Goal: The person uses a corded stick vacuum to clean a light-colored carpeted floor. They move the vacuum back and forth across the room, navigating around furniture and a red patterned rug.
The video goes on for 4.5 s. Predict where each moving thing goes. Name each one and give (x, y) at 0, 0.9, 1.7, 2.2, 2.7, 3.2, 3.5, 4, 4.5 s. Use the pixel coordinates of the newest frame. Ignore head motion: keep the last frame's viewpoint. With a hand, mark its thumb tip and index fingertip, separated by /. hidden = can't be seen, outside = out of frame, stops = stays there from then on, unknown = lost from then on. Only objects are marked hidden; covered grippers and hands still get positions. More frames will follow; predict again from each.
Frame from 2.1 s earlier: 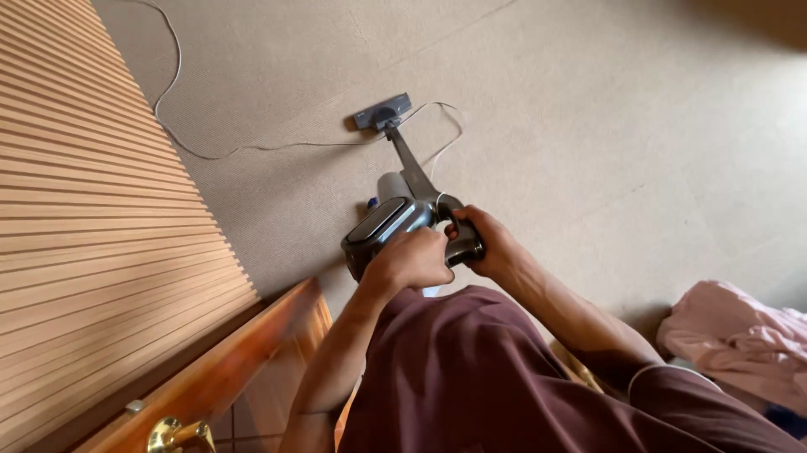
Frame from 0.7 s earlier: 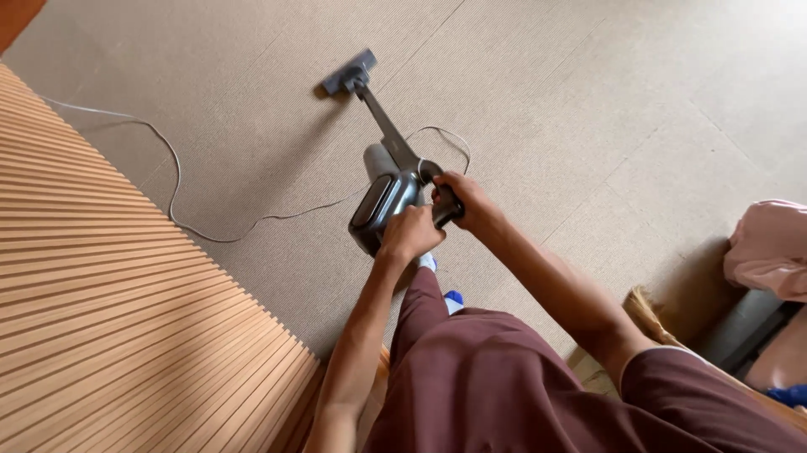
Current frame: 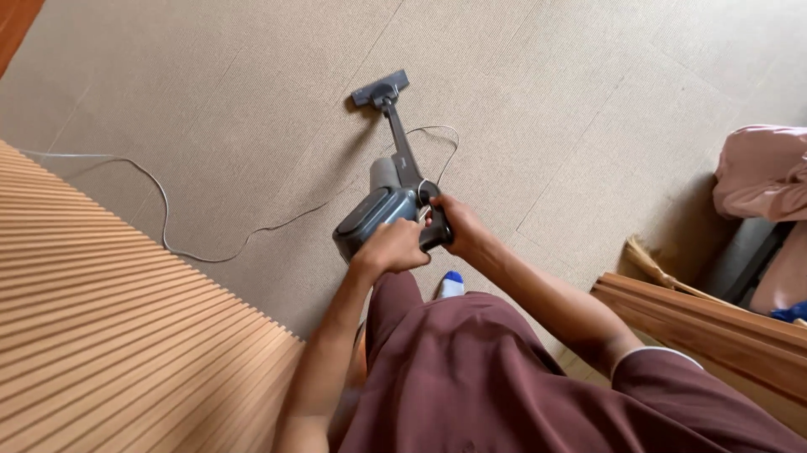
gray corded stick vacuum: (396, 201) (355, 93) (376, 118) (332, 13) outside outside outside outside outside
left hand: (422, 256)/(414, 250) (374, 144)/(371, 133) (381, 167)/(391, 151) (331, 65)/(342, 51) outside outside outside outside outside
right hand: (433, 195)/(434, 201) (383, 86)/(388, 91) (419, 127)/(417, 136) (376, 35)/(374, 46) outside outside outside outside outside

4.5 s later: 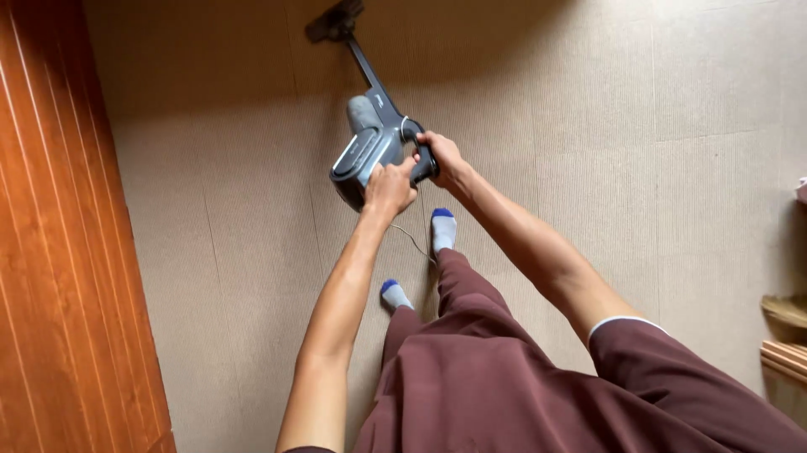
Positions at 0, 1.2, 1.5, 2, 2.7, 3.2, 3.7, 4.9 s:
gray corded stick vacuum: (382, 140) (405, 78) (417, 33) (429, 147) (440, 137) (472, 17) (485, 99) (560, 13)
left hand: (406, 190)/(409, 171) (413, 141)/(420, 126) (426, 97)/(430, 83) (430, 209)/(437, 195) (444, 204)/(449, 189) (476, 88)/(480, 74) (486, 162)/(490, 150) (554, 79)/(556, 67)
right hand: (420, 136)/(424, 141) (441, 95)/(443, 103) (450, 49)/(454, 56) (463, 165)/(463, 171) (474, 157)/(476, 161) (506, 39)/(505, 46) (519, 119)/(516, 126) (588, 32)/(589, 41)

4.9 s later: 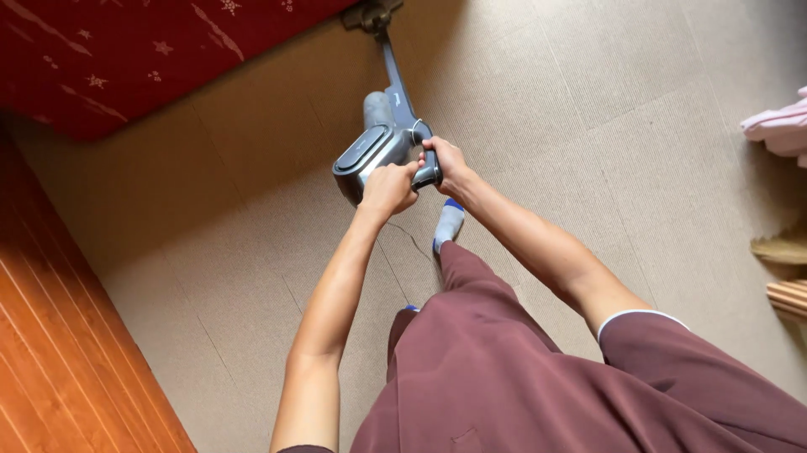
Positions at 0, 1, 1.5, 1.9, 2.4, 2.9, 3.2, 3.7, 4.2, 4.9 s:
gray corded stick vacuum: (393, 137) (462, 271) (474, 164) (476, 73) (519, 126) (599, 231) (593, 168) (558, 56) (584, 142) (721, 314)
left hand: (410, 193)/(410, 180) (486, 333)/(486, 316) (496, 223)/(495, 210) (500, 130)/(496, 118) (544, 185)/(541, 169) (639, 285)/(623, 262) (623, 222)/(619, 209) (581, 112)/(574, 98) (611, 199)/(607, 184) (763, 367)/(751, 339)
right hand: (426, 143)/(431, 147) (508, 272)/(507, 277) (507, 168)/(512, 171) (508, 75)/(512, 78) (552, 127)/(555, 130) (640, 223)/(636, 229) (636, 170)/(635, 174) (595, 50)/(597, 52) (621, 140)/(616, 136) (763, 300)/(755, 302)

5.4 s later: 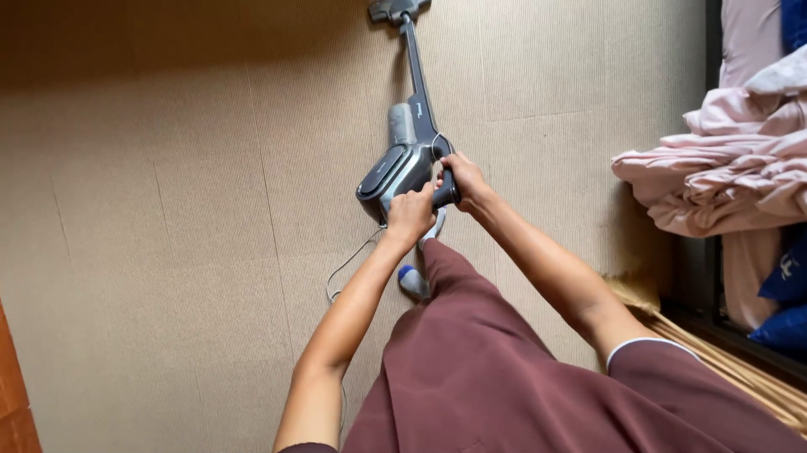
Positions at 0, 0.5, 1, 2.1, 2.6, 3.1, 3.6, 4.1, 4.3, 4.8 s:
gray corded stick vacuum: (415, 156) (405, 186) (422, 324) (473, 158) (416, 51) (356, 27) outside (618, 17) (653, 15) (463, 24)
left hand: (432, 207)/(427, 197) (416, 234)/(412, 226) (447, 364)/(438, 355) (521, 190)/(507, 181) (476, 76)/(459, 71) (418, 48)/(404, 49) (501, 6)/(488, 9) outside outside outside/(522, 7)
right hand: (444, 158)/(447, 159) (428, 188)/(431, 186) (450, 313)/(453, 308) (502, 135)/(507, 138) (442, 20)/(445, 25) (375, 10)/(378, 14) outside outside outside outside

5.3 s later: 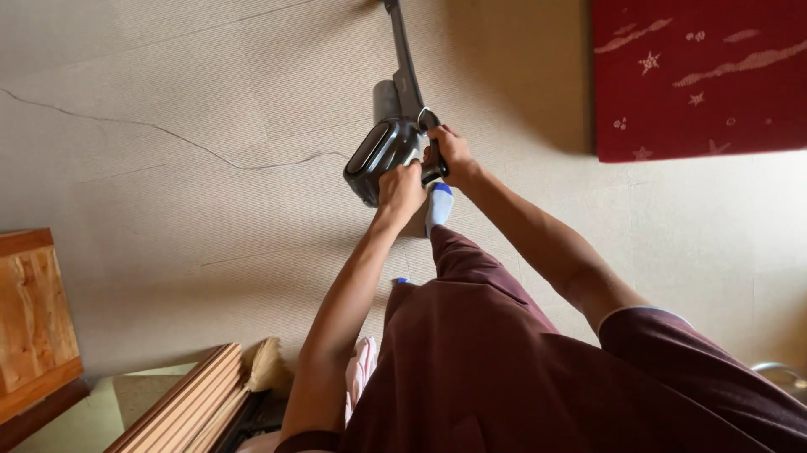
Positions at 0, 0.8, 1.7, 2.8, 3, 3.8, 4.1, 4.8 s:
gray corded stick vacuum: (400, 130) (388, 303) (358, 98) (469, 228) (435, 181) (374, 104) (442, 109) (459, 46)
left hand: (424, 186)/(418, 178) (420, 355)/(407, 343) (394, 139)/(388, 138) (523, 251)/(509, 253) (491, 205)/(481, 205) (431, 123)/(418, 121) (497, 133)/(490, 132) (517, 80)/(511, 77)
right hand: (429, 133)/(431, 136) (427, 297)/(424, 296) (383, 85)/(388, 89) (491, 208)/(493, 207) (460, 159)/(462, 160) (396, 77)/(399, 78) (473, 83)/(477, 87) (491, 18)/(495, 30)

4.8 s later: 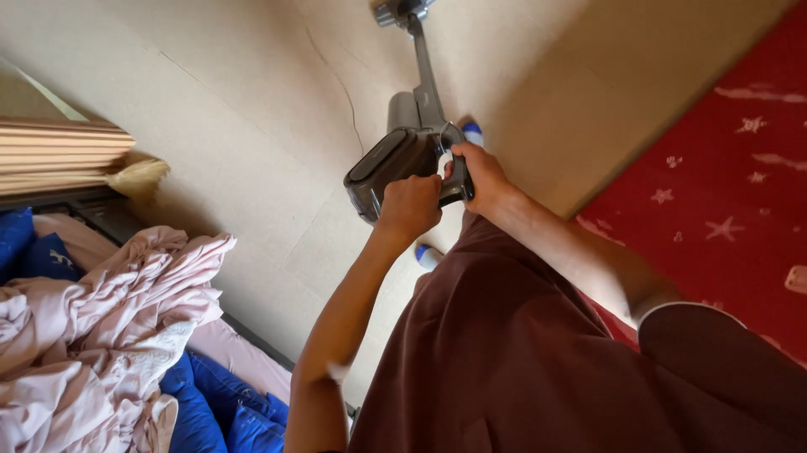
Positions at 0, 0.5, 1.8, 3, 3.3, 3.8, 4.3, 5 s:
gray corded stick vacuum: (416, 140) (417, 35) (426, 155) (405, 90) (408, 104) outside outside (437, 4)
left hand: (427, 204)/(429, 197) (445, 95)/(439, 88) (484, 189)/(464, 183) (459, 133)/(454, 128) (456, 152)/(449, 145) (407, 24)/(395, 20) outside (494, 47)/(487, 48)
right hand: (453, 145)/(452, 155) (446, 34)/(449, 36) (447, 125)/(457, 124) (448, 63)/(452, 74) (451, 79)/(456, 86) outside outside outside

